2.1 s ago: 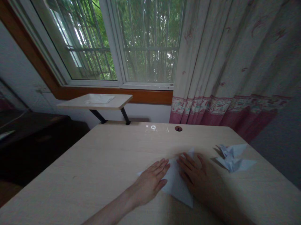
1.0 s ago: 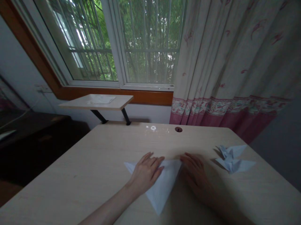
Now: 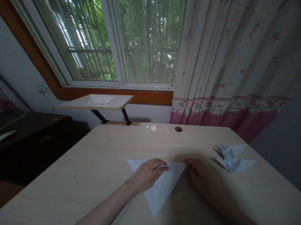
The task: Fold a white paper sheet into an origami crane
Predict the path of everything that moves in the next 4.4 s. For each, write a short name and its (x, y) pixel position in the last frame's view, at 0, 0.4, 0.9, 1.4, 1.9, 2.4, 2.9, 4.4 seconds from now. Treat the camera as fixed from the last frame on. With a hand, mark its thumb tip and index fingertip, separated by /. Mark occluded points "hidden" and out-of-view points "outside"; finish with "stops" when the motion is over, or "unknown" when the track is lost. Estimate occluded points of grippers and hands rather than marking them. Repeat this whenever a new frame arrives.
white paper sheet: (160, 183) (162, 178) (163, 178) (165, 177) (166, 179) (164, 177) (164, 176) (169, 170)
left hand: (162, 172)/(170, 170) (165, 183)/(170, 170) (166, 181)/(171, 168) (166, 179)/(172, 167) (166, 174)/(163, 158) (160, 169)/(156, 154) (159, 169)/(155, 154) (164, 183)/(169, 167)
right hand: (193, 167)/(184, 161) (185, 176)/(175, 169) (179, 183)/(173, 167) (177, 181)/(176, 165) (178, 178)/(178, 165) (178, 179)/(178, 165) (181, 179)/(178, 165) (183, 175)/(178, 165)

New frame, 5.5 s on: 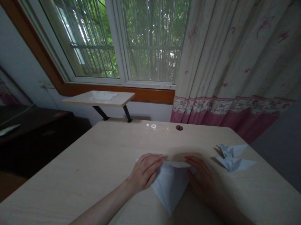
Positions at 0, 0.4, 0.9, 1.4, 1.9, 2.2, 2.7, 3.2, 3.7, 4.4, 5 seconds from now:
white paper sheet: (168, 178) (169, 175) (169, 166) (169, 166) (171, 167) stops
left hand: (155, 170)/(163, 162) (155, 163)/(162, 160) (153, 159)/(161, 151) (158, 164)/(163, 155) (164, 175)/(164, 158) (166, 179)/(167, 162) (166, 179)/(168, 162) (166, 187)/(167, 161) (168, 189)/(168, 160) (168, 187)/(174, 175) (162, 183)/(169, 162)
right hand: (190, 170)/(185, 162) (189, 166)/(185, 163) (184, 166)/(181, 156) (183, 165)/(183, 157) (184, 164)/(191, 153) (186, 164)/(189, 152) (187, 161)/(191, 149) (188, 162)/(196, 146) (187, 168)/(193, 151) (188, 171)/(191, 153) (188, 173)/(191, 153)

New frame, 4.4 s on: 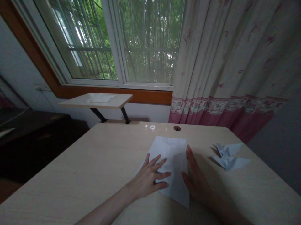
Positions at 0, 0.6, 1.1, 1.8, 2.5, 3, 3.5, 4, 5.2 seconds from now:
white paper sheet: (171, 166) (170, 167) (172, 168) (166, 173) (163, 174) (163, 174) (166, 176) (168, 175) (168, 175)
left hand: (166, 188)/(172, 175) (160, 183)/(167, 163) (164, 186)/(168, 165) (151, 155)/(156, 151) (153, 155)/(157, 151) (157, 166)/(166, 159) (163, 176)/(166, 162) (167, 181)/(165, 163) (167, 181)/(166, 159)
right hand: (185, 170)/(188, 153) (185, 172)/(188, 153) (186, 171)/(187, 152) (184, 178)/(179, 160) (176, 183)/(168, 169) (176, 185)/(167, 173) (187, 183)/(169, 173) (177, 180)/(171, 166) (176, 180)/(171, 162)

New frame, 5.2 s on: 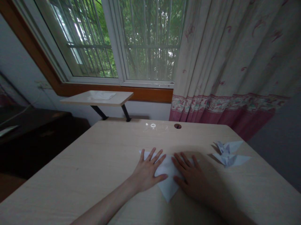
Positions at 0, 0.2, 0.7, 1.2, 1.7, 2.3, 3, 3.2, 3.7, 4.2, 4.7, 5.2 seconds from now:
white paper sheet: (168, 171) (169, 171) (168, 173) (167, 173) (167, 172) (171, 169) (171, 159) (170, 158) (167, 155) (166, 154) (168, 153) (167, 152)
left hand: (167, 177)/(167, 156) (166, 175)/(165, 155) (162, 164)/(159, 151) (157, 157)/(161, 153) (152, 156)/(157, 149) (163, 178)/(172, 171) (163, 166)/(166, 158) (163, 164)/(164, 156) (163, 166)/(161, 154) (164, 170)/(165, 160) (167, 189)/(163, 176) (158, 179)/(155, 183)
right hand: (176, 176)/(172, 159) (175, 179)/(172, 159) (178, 188)/(172, 160) (178, 177)/(173, 163) (185, 165)/(176, 159) (189, 159)/(184, 157) (191, 156)/(190, 152) (189, 158)/(186, 156) (188, 163)/(181, 159) (186, 168)/(179, 167) (183, 171)/(173, 173) (189, 166)/(181, 167)

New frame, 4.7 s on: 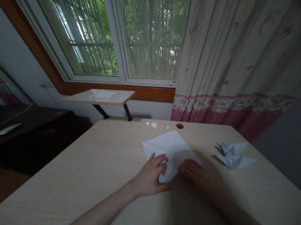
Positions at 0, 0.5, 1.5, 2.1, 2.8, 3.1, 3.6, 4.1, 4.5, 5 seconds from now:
white paper sheet: (170, 154) (169, 152) (170, 152) (172, 155) (172, 155) (169, 155) (166, 157) stops
left hand: (169, 191)/(165, 177) (160, 180)/(157, 184) (160, 173)/(160, 177) (164, 171)/(165, 171) (163, 170)/(171, 165) (165, 172)/(170, 165) (165, 174)/(170, 167) (166, 177)/(170, 169) (166, 177)/(172, 168) (166, 177)/(173, 168)
right hand: (186, 173)/(176, 174) (191, 167)/(183, 168) (188, 161)/(187, 160) (190, 156)/(190, 152) (192, 162)/(187, 155) (192, 166)/(184, 164) (186, 170)/(176, 164) (186, 170)/(175, 165) (186, 170)/(175, 166) (188, 167)/(178, 163)

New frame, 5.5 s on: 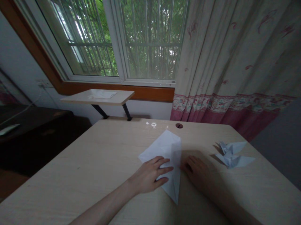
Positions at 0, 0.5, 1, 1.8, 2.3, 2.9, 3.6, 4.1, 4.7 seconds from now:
right hand: (186, 164)/(185, 168) (187, 163)/(185, 168) (186, 168)/(185, 172) (183, 186)/(184, 187) (183, 192)/(186, 194) (183, 201)/(186, 201) (181, 179)/(183, 185) (185, 172)/(184, 177) (185, 169)/(183, 173)

